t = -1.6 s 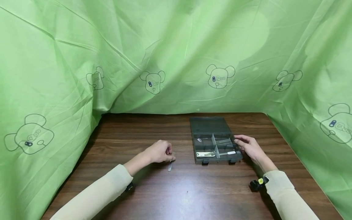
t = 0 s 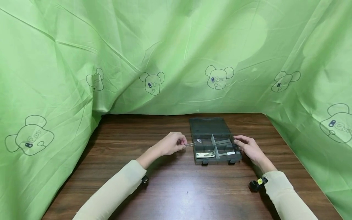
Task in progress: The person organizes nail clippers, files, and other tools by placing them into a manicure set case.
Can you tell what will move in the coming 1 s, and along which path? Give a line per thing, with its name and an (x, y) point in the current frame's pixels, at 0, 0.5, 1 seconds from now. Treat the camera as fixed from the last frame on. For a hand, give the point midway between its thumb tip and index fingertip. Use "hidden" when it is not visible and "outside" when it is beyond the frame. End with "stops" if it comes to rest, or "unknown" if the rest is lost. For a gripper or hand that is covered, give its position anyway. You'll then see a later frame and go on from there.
small metal tweezers: (190, 144) (208, 136) (221, 135)
left hand: (185, 147) (204, 138) (217, 136)

